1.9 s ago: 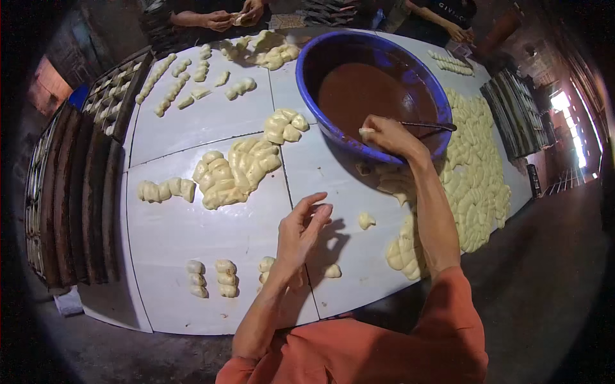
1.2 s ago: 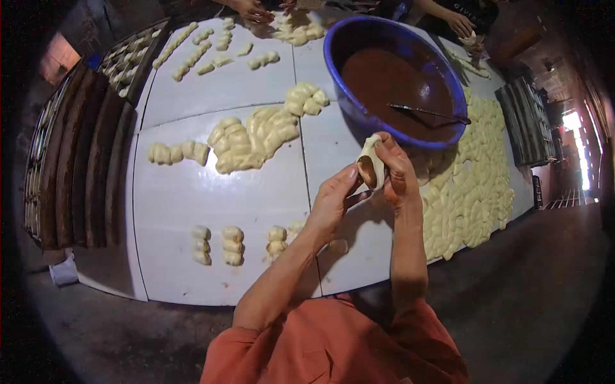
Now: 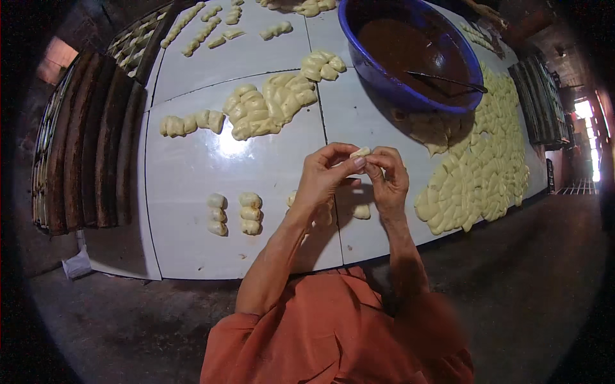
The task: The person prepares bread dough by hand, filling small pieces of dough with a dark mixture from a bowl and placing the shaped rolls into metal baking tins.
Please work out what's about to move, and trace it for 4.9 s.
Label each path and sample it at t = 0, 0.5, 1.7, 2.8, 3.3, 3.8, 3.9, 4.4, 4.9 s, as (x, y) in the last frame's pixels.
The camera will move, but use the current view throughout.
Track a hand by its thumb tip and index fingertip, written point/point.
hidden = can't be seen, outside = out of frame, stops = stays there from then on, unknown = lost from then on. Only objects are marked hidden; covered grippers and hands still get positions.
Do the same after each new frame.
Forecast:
small pale dough piece: (360, 156) (368, 173) (353, 204) hidden (353, 204) stops
small pale dough piece: (215, 122) (215, 122) (215, 122) (293, 134) (368, 163) (429, 93) (422, 79) (419, 80) (390, 133)
left hand: (361, 157)/(358, 149) (374, 169)/(371, 163) (256, 178)/(249, 166) (223, 126)/(213, 112) (357, 159)/(343, 130) (402, 156)/(382, 121) (387, 158)/(379, 133) (384, 149)/(379, 140) (369, 127)/(375, 129)
right hand: (359, 169)/(362, 153) (373, 155)/(377, 163) (349, 217)/(354, 190) (293, 128)/(303, 107) (364, 167)/(371, 152) (439, 80)/(435, 80) (422, 65)/(422, 66) (415, 63)/(412, 69) (407, 114)/(402, 113)

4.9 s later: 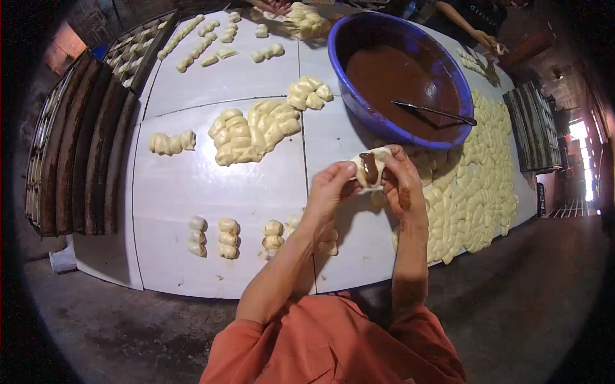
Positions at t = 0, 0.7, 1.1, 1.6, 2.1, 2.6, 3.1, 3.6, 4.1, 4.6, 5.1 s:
small pale dough piece: (371, 169) (336, 188) (347, 183) (338, 196) (328, 226) stops
small pale dough piece: hidden hidden hidden hidden hidden (294, 129) (320, 142) (320, 148) (322, 140) (336, 162) (328, 182)
left hand: (350, 162)/(356, 163) (337, 163)/(339, 166) (343, 178)/(349, 171) (339, 186)/(341, 187) (278, 191)/(269, 180) (244, 158)/(238, 153) (294, 143)/(299, 120) (293, 148)/(299, 118) (301, 138)/(303, 131) (306, 153)/(303, 133) (321, 183)/(324, 173)
right hand: (389, 152)/(384, 149) (342, 186)/(340, 180) (344, 184)/(356, 175) (340, 200)/(345, 186) (336, 223)/(335, 214) (291, 128)/(307, 125) (336, 144)/(342, 138) (319, 150)/(330, 136) (308, 138)/(314, 136) (352, 143)/(335, 147) (331, 179)/(332, 170)

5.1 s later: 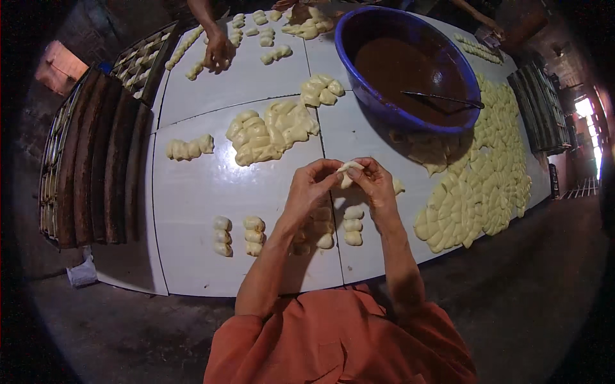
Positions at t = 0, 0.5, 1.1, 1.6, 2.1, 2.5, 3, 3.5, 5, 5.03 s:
small pale dough piece: (348, 173) (382, 168) (402, 101) (373, 135) (313, 156) (301, 167) (289, 186) stops
left hand: (342, 174)/(343, 165) (401, 179)/(379, 136) (356, 171)/(353, 159) (358, 138)/(370, 136) (312, 157)/(313, 151) (300, 166)/(303, 161) (297, 181)/(304, 174) (284, 187)/(281, 182) (284, 109)/(278, 92) (292, 109)/(285, 90)
right hand: (351, 169)/(350, 161) (396, 153)/(391, 147) (397, 102)/(399, 103) (384, 116)/(379, 113) (323, 165)/(321, 156) (307, 186)/(303, 169) (300, 172)/(311, 173) (297, 178)/(301, 174) (314, 29)/(324, 24) (314, 32)/(323, 27)

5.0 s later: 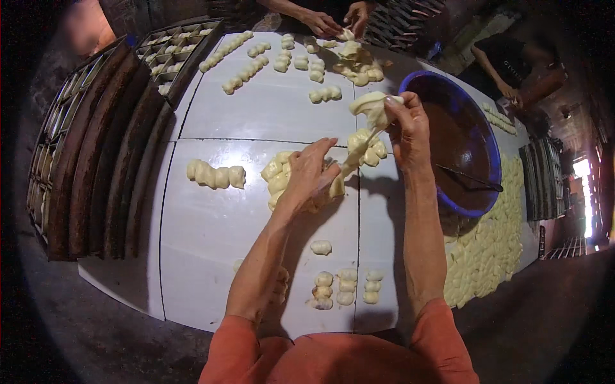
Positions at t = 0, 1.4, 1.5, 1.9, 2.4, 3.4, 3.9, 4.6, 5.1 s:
small pale dough piece: (372, 109) (391, 226) (390, 226) (406, 232) (417, 242) (457, 181) (453, 186) (375, 220) (358, 233)
left hand: (337, 162)/(334, 140) (379, 220)/(374, 204) (386, 232)/(383, 201) (376, 220)/(384, 208) (399, 247)/(409, 214) (424, 241)/(412, 208) (409, 225)/(406, 214) (369, 225)/(365, 212) (356, 223)/(354, 216)
right hand: (394, 99)/(402, 96) (399, 218)/(397, 208) (400, 218)/(396, 208) (395, 231)/(397, 226) (420, 239)/(419, 227) (456, 172)/(454, 168) (448, 167)/(444, 169) (370, 235)/(374, 216) (354, 245)/(360, 225)

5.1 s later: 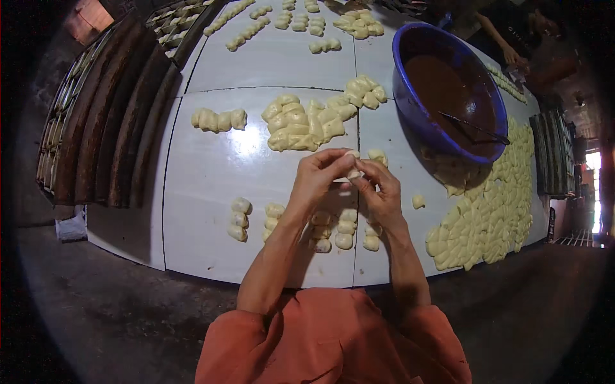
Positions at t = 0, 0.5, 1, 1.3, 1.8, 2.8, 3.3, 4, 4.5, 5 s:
small pale dough piece: (353, 165) (343, 184) (328, 158) (318, 170) stops
small pale dough piece: (378, 157) (378, 157) (378, 157) (371, 159) (353, 189) (438, 148) (438, 122) (359, 165) (333, 180) (329, 202)
left hand: (351, 155)/(350, 151) (347, 178)/(353, 172) (294, 146)/(290, 138) (309, 173)/(301, 156) (352, 195)/(345, 178) (387, 206)/(360, 165) (377, 190)/(375, 178) (344, 158)/(346, 156) (330, 158)/(333, 156) (326, 197)/(331, 191)
right hand: (350, 180)/(355, 158) (349, 169)/(356, 170) (331, 162)/(331, 154) (357, 156)/(364, 144) (354, 182)/(353, 172) (448, 135)/(445, 131) (435, 111)/(432, 114) (358, 178)/(367, 148) (340, 184)/(337, 171) (331, 200)/(338, 190)

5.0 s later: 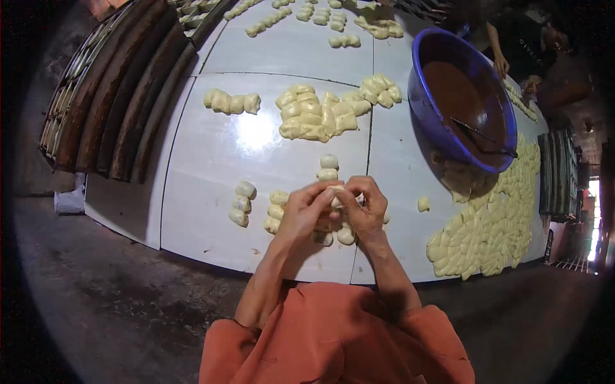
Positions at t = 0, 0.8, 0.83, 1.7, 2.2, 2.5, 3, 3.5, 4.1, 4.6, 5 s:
small pale dough piece: (336, 194) hidden hidden (257, 170) (257, 170) hidden hidden hidden hidden hidden hidden
small pale dough piece: (252, 103) (252, 103) (252, 103) (249, 102) (292, 116) (260, 147) (251, 149) (261, 131) (405, 95) (439, 113) (450, 100)
left hand: (333, 188)/(338, 184) (333, 175)/(321, 154) (332, 175)/(320, 155) (244, 112)/(241, 95) (249, 114)/(245, 91) (255, 147)/(255, 129) (250, 159)/(256, 153) (244, 131)/(250, 96) (288, 152)/(272, 96) (259, 157)/(265, 144) (271, 161)/(277, 150)
right hand: (338, 192)/(346, 183) (325, 155)/(327, 147) (325, 155)/(328, 146) (253, 106)/(260, 95) (294, 113)/(304, 108) (274, 148)/(280, 139) (258, 151)/(265, 146) (261, 135)/(274, 124) (423, 98)/(424, 96) (435, 120)/(437, 118) (452, 85)/(451, 89)

